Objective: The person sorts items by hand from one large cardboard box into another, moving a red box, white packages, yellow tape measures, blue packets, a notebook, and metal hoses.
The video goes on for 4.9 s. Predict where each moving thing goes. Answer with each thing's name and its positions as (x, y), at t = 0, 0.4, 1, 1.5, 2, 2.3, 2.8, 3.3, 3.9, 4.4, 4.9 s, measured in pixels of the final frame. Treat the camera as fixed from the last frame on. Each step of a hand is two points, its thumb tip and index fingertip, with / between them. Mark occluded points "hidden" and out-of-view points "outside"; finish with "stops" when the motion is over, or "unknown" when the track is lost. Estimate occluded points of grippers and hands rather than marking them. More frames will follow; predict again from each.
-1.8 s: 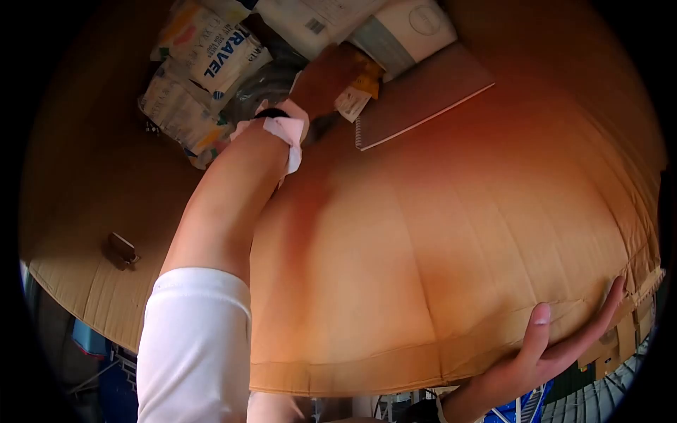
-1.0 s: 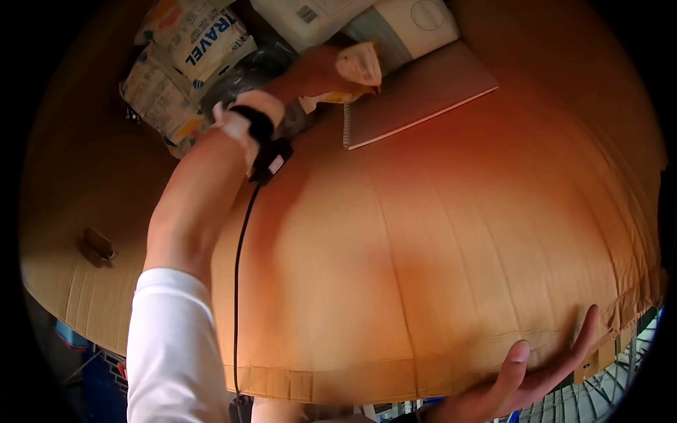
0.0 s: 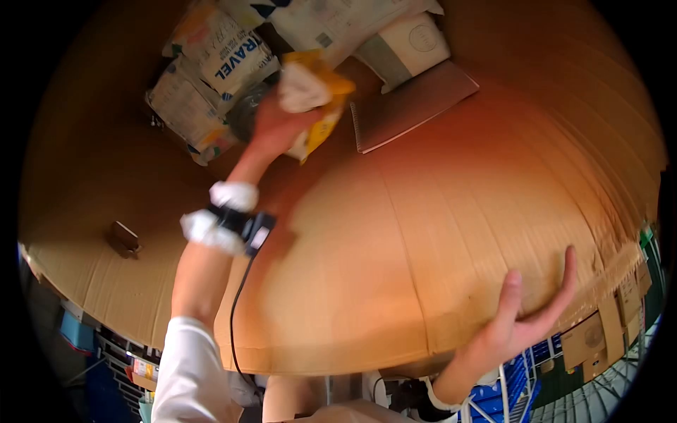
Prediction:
bunch of yellow packets: (314, 100) (253, 285) (495, 412) (486, 349) (558, 243) (569, 291) stops
gray coiled hoses in clear bags: (246, 111) (246, 111) (246, 111) (246, 111) (246, 111) (246, 111) (246, 111) (243, 125) (266, 127) (186, 385) (576, 391)
left hand: (320, 111)/(305, 86) (213, 284)/(218, 220) (461, 419)/(468, 390) (471, 357)/(477, 330) (557, 343)/(581, 325) (474, 363)/(508, 369) (403, 359)/(440, 328) (316, 311)/(340, 282) (239, 294)/(241, 266) (143, 358)/(160, 315) outside/(529, 413)
right hand: (515, 270)/(573, 247) (529, 284)/(586, 261) outside/(495, 384) (476, 349)/(473, 326) (552, 268)/(537, 250) (542, 327)/(543, 307) (593, 403)/(649, 307) (277, 126)/(296, 70) (275, 113)/(300, 94) (231, 400)/(275, 328) outside/(558, 384)

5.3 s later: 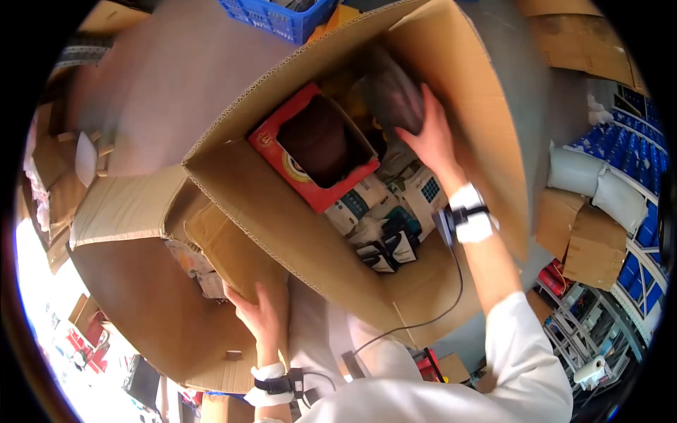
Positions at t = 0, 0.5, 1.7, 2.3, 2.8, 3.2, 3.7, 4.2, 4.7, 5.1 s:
gray coiled hoses in clear bags: (394, 95) (345, 127) stops
bunch of white printed packages: (198, 220) (198, 220) (197, 218) (170, 232) (167, 236) (172, 249) (155, 358) (488, 189) (355, 79) (364, 90)
left hand: (256, 285)/(228, 274) (259, 278)/(233, 267) (265, 327)/(262, 321) (260, 330)/(255, 324) (259, 329)/(256, 322) (266, 333)/(259, 324) (290, 336)/(277, 323) (275, 331)/(267, 327) stops
right hand: (400, 129)/(426, 85) (249, 235)/(261, 177) (203, 211)/(205, 204) (166, 228)/(172, 214) (154, 229)/(161, 217) (156, 238)/(162, 231) (159, 375)/(148, 346) (486, 220)/(508, 181) (350, 98)/(375, 79) (375, 104)/(391, 81)

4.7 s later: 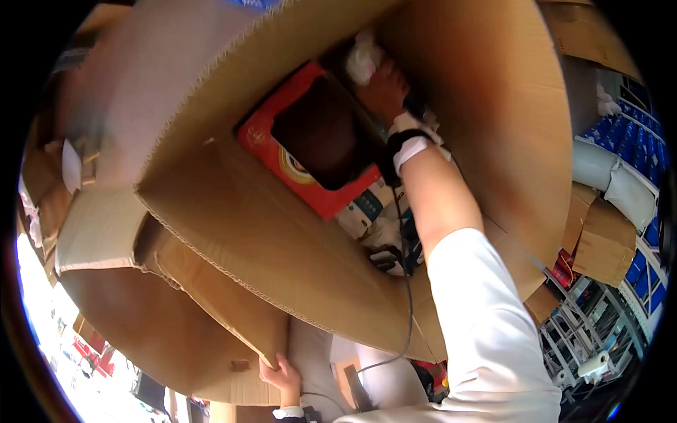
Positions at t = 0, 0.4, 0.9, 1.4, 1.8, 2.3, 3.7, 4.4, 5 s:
bunch of white printed packages: (366, 58) (383, 69) (390, 73) (403, 75) (408, 75) (405, 80) hidden hidden hidden
white TRAVEL package with colorful shapes: hidden hidden hidden hidden hidden hidden (201, 272) (229, 289) (242, 278)
colorful-edged white package with fine print: (224, 291) (224, 291) (224, 291) (224, 291) (224, 291) (224, 291) (224, 291) (224, 291) (256, 291)
left hand: (276, 351)/(270, 346) (280, 354)/(274, 348) (281, 354)/(275, 349) (284, 357)/(276, 350) (285, 357)/(275, 352) (284, 356)/(274, 351) (266, 371)/(265, 365) (285, 372)/(275, 357) (279, 367)/(273, 360)
right hand: (360, 81)/(390, 58) (393, 87)/(415, 60) (358, 91)/(357, 84) (366, 91)/(374, 92) (374, 94)/(376, 89) (401, 97)/(394, 87) (200, 279)/(203, 266) (232, 302)/(230, 287) (248, 279)/(232, 281)

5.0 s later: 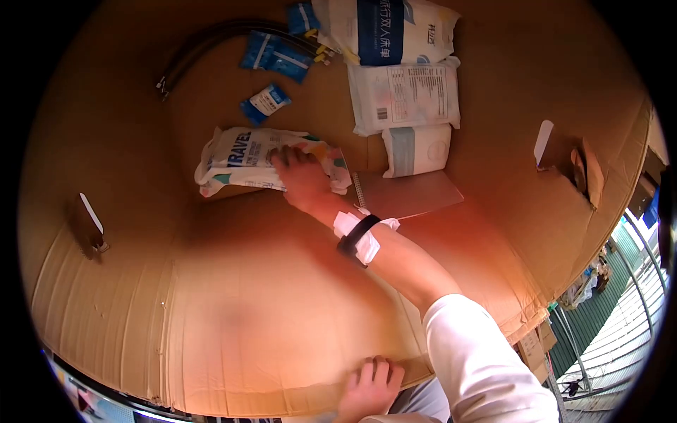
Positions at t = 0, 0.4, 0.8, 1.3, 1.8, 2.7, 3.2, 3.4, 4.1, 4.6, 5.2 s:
white TRAVEL package with colorful shapes: (270, 159) (357, 152) (411, 109) (407, 122) (402, 123) (400, 125) (394, 132) (391, 137) (375, 162) (387, 159) (421, 151)
white package with barcode: (405, 97) (405, 97) hidden hidden hidden hidden (370, 85) (363, 99) (355, 129) (369, 123) (440, 111)
left hand: (390, 374)/(390, 366) (388, 378)/(393, 367) (392, 380)/(392, 364) (397, 384)/(394, 363) (398, 383)/(396, 359) (401, 384)/(398, 358) (418, 385)/(413, 355) (412, 386)/(417, 358) (398, 391)/(403, 365) outside/(392, 403) (385, 180)/(390, 123)
right hand: (290, 185)/(278, 153) (410, 155)/(380, 129) (444, 100)/(421, 61) (434, 110)/(418, 65) (430, 115)/(416, 61) (429, 115)/(418, 64) (425, 125)/(401, 79) (419, 143)/(394, 98) (394, 172)/(367, 121) (406, 174)/(388, 118) (421, 174)/(419, 125)

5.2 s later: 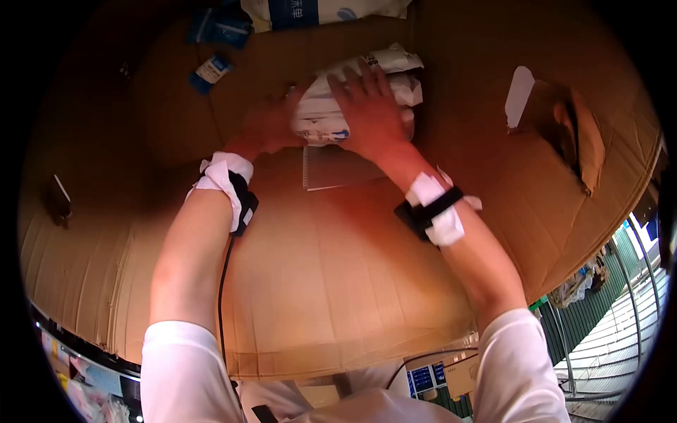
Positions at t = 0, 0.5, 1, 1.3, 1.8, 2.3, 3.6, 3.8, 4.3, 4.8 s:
white TRAVEL package with colorful shapes: (344, 108) (334, 100) (304, 104) (236, 154) (229, 196) (229, 363) (336, 247) (341, 252) (359, 285) hidden
white package with barcode: (376, 63) (340, 49) hidden hidden hidden hidden hidden hidden hidden hidden
left hand: (303, 141)/(308, 79) (293, 128)/(284, 72) (281, 149)/(249, 102) (226, 198)/(186, 162) (204, 198)/(211, 195) (208, 398)/(156, 355) (310, 249)/(324, 230) (323, 272)/(329, 254) (297, 346)/(316, 358) (215, 320)/(236, 298)
right hand: (344, 133)/(335, 78) (416, 119)/(414, 117) (368, 61)/(353, 57) (322, 73)/(292, 72) (277, 134)/(245, 144) (299, 288)/(220, 291) (334, 275)/(323, 262) (336, 267)/(330, 256) (341, 325)/(335, 314) (159, 175)/(212, 124)

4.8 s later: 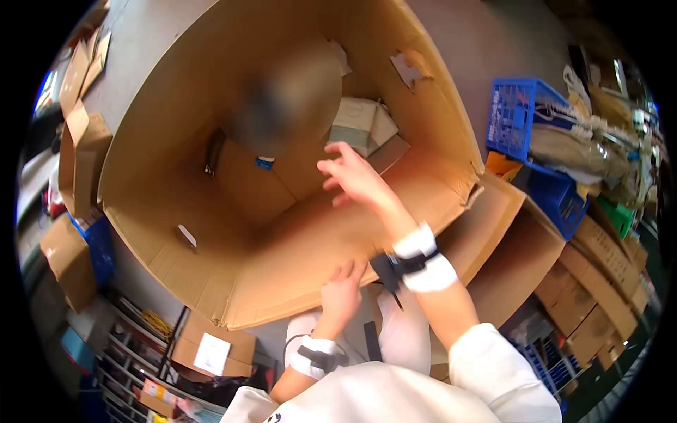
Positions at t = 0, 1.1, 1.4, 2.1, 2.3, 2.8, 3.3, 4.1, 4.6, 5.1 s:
white and gray tissue pack: (360, 124) (347, 129) (369, 130) (284, 101) (294, 107) (303, 119) (289, 130) (286, 170) (284, 371) outside
white bedsheet package with navy band: (306, 94) (306, 94) (306, 94) (257, 112) (265, 107) (271, 108) (267, 102) (279, 113) (280, 213) (468, 362)
left hand: (351, 286)/(363, 261) (362, 288)/(365, 258) (365, 289)/(367, 259) (362, 278)/(360, 258) (363, 278)/(361, 260) (358, 274)/(359, 255) (361, 278)/(360, 257) (359, 284)/(347, 255) (289, 393)/(262, 340) outside
right hand: (322, 164)/(330, 152) (343, 124)/(341, 105) (370, 131)/(355, 116) (280, 100)/(273, 83) (293, 106)/(283, 83) (307, 122)/(304, 91) (292, 131)/(298, 105) (289, 163)/(299, 126) outside/(371, 350) outside

